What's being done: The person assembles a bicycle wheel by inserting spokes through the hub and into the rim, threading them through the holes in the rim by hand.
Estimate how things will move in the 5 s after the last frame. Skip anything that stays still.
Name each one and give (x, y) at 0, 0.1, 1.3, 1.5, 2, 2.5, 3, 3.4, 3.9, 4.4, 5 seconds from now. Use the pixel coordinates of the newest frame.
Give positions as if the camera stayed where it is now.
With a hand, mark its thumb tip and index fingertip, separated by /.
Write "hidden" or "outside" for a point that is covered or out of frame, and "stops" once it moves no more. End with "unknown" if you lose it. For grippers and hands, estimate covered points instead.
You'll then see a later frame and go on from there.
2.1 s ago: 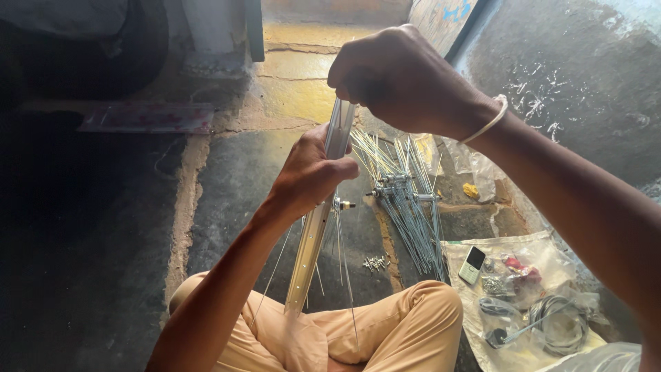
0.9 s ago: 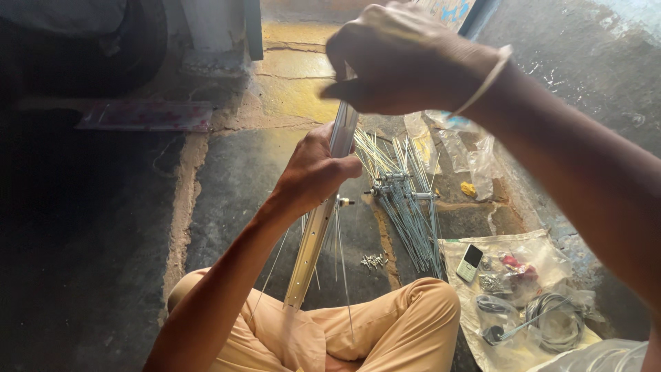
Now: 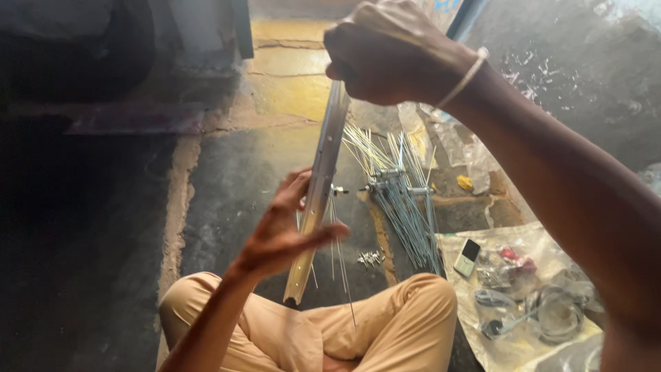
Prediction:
silver bicycle wheel with hub and spokes: (319, 188) (324, 183) (319, 159) (317, 159) (311, 163) (307, 177) (309, 176) (311, 176) (311, 179) (311, 179) (307, 168)
left hand: (343, 234)/(332, 166) (344, 218)/(333, 173) (322, 168)/(311, 134) (329, 171)/(317, 132) (331, 177)/(324, 132) (333, 178)/(323, 123) (333, 179)/(320, 118) (334, 181)/(322, 119) (334, 181)/(326, 123) (335, 182)/(329, 128) (335, 154)/(314, 112)
right hand: (333, 65)/(354, 67) (331, 67)/(354, 63) (371, 238)/(372, 236) (371, 240)/(371, 237) (377, 177)/(379, 177) (317, 72)/(305, 73) (324, 78)/(312, 86) (321, 100)/(377, 99) (316, 97)/(328, 90) (337, 91)/(335, 85) (308, 211)/(312, 198)

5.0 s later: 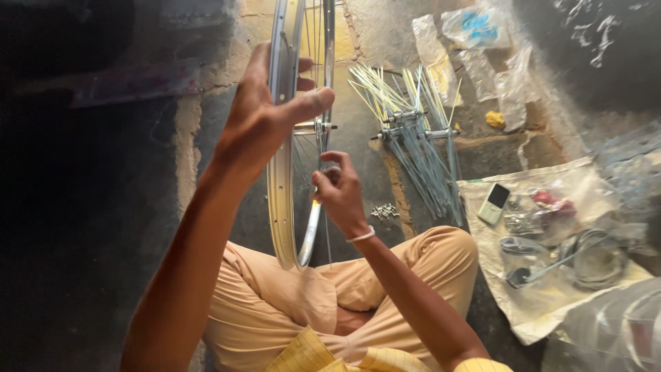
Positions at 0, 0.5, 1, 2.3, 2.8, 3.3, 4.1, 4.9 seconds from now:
silver bicycle wheel with hub and spokes: (305, 127) (307, 110) (308, 107) (291, 98) (299, 98) (296, 110) (286, 112) (287, 145)
left hand: (326, 109)/(299, 58) (320, 181)/(278, 132) (308, 159)/(271, 118) (282, 131)/(253, 93) (313, 139)/(290, 103) (304, 140)/(293, 121) (311, 108)/(293, 90) (312, 122)/(307, 71)
right hand: (314, 173)/(319, 158) (273, 158)/(294, 143) (299, 133)/(306, 140) (294, 144)/(290, 141) (292, 114)/(283, 102) (338, 126)/(336, 114) (368, 178)/(372, 174) (264, 69)/(256, 60)

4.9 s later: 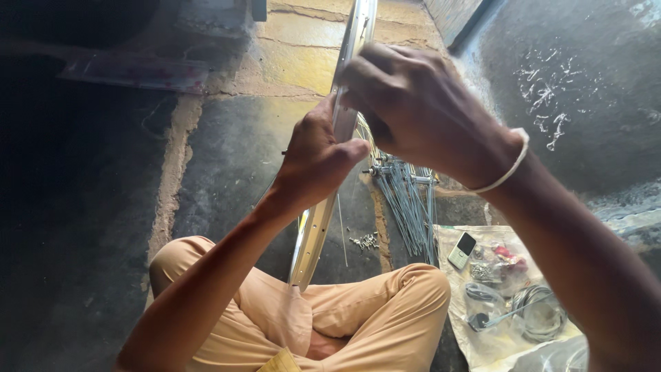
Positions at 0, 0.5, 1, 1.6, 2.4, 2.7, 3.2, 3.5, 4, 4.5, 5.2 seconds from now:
silver bicycle wheel with hub and spokes: (328, 160) (328, 161) (328, 160) (332, 157) (335, 153) (335, 148) (344, 128) (342, 134) (330, 138) stops
left hand: (360, 145)/(359, 103) (361, 148)/(363, 104) (359, 148)/(351, 116) (360, 145)/(361, 108) (360, 148)/(359, 117) (363, 136)/(354, 120) (362, 182)/(355, 143) (368, 181)/(357, 157) (344, 157)/(333, 140) (351, 163)/(343, 144) (357, 165)/(347, 143)
right hand: (341, 95)/(340, 86) (347, 105)/(345, 76) (328, 92)/(330, 93) (341, 84)/(371, 87) (350, 86)/(371, 80) (335, 184)/(331, 165) (322, 142)/(320, 129) (318, 147)/(330, 148) (351, 224)/(355, 222) (345, 225)/(345, 224) (340, 233)/(339, 231)

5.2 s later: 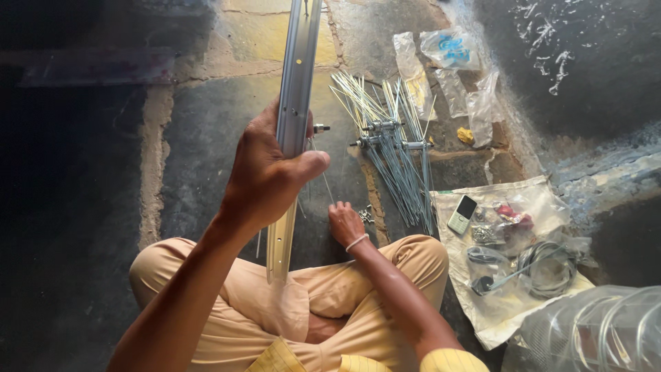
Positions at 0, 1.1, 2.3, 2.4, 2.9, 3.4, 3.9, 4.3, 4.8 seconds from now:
silver bicycle wheel with hub and spokes: (291, 128) (268, 136) (260, 140) (274, 136) (275, 139) (296, 145) (251, 129) (276, 121) (285, 119)
left hand: (320, 157)/(307, 133) (316, 148)/(311, 107) (324, 158)/(323, 112) (324, 163)/(322, 132) (321, 158)/(321, 110) (320, 156)/(328, 113) (283, 187)/(238, 109) (280, 200)/(234, 139) (282, 216)/(242, 152)
right hand: (337, 217)/(336, 215) (305, 93)/(293, 70) (306, 121)/(341, 106) (300, 130)/(293, 109) (310, 126)/(347, 97) (298, 117)/(349, 102) (274, 191)/(282, 174) (258, 187)/(244, 176) (237, 177)/(241, 166)

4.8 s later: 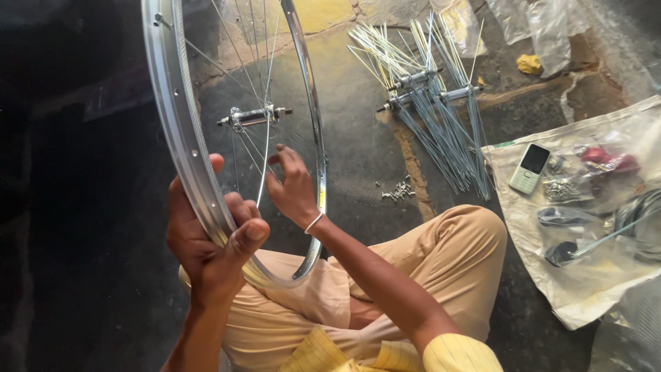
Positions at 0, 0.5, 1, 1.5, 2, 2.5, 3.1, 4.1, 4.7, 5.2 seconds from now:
silver bicycle wheel with hub and spokes: (248, 116) (248, 116) (227, 122) (238, 137) (245, 141) (236, 136) (237, 142) (232, 150) (236, 147) (238, 144)
left hand: (264, 221)/(218, 162) (252, 216)/(205, 170) (223, 202)/(181, 147) (277, 204)/(236, 143) (271, 198)/(253, 151) (250, 181)/(218, 148) (290, 170)/(258, 116) (290, 174)/(267, 114) (295, 175)/(278, 120) (293, 171)/(273, 117)
right hand: (270, 172)/(271, 160) (286, 135)/(289, 130) (285, 152)/(278, 153) (257, 151)/(249, 142) (317, 142)/(313, 126) (379, 180)/(380, 179) (314, 110)/(294, 104) (246, 148)/(196, 138) (219, 141)/(223, 130) (249, 128)/(239, 117)

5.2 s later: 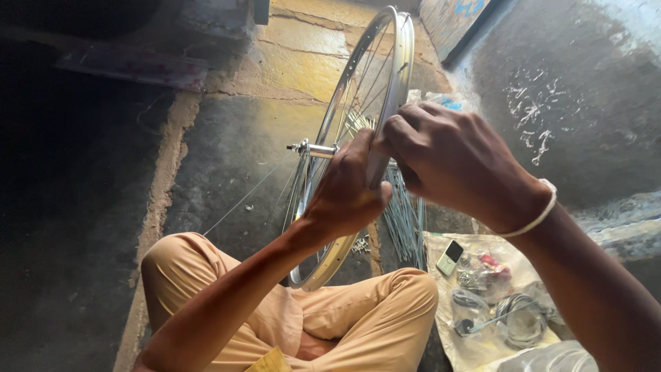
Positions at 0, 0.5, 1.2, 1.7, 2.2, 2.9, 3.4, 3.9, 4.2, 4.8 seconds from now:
silver bicycle wheel with hub and spokes: (341, 151) (334, 140) (326, 127) (321, 123) (312, 121) (330, 123) (322, 116) (357, 115) (343, 125) (355, 145)
left hand: (380, 186)/(381, 145) (335, 142)/(316, 101) (276, 126)/(273, 106) (285, 138)/(268, 126) (259, 144)/(254, 140) (265, 97)/(269, 109) (305, 102)/(295, 100) (353, 189)/(332, 166) (361, 174)/(341, 152) (381, 186)/(376, 159)

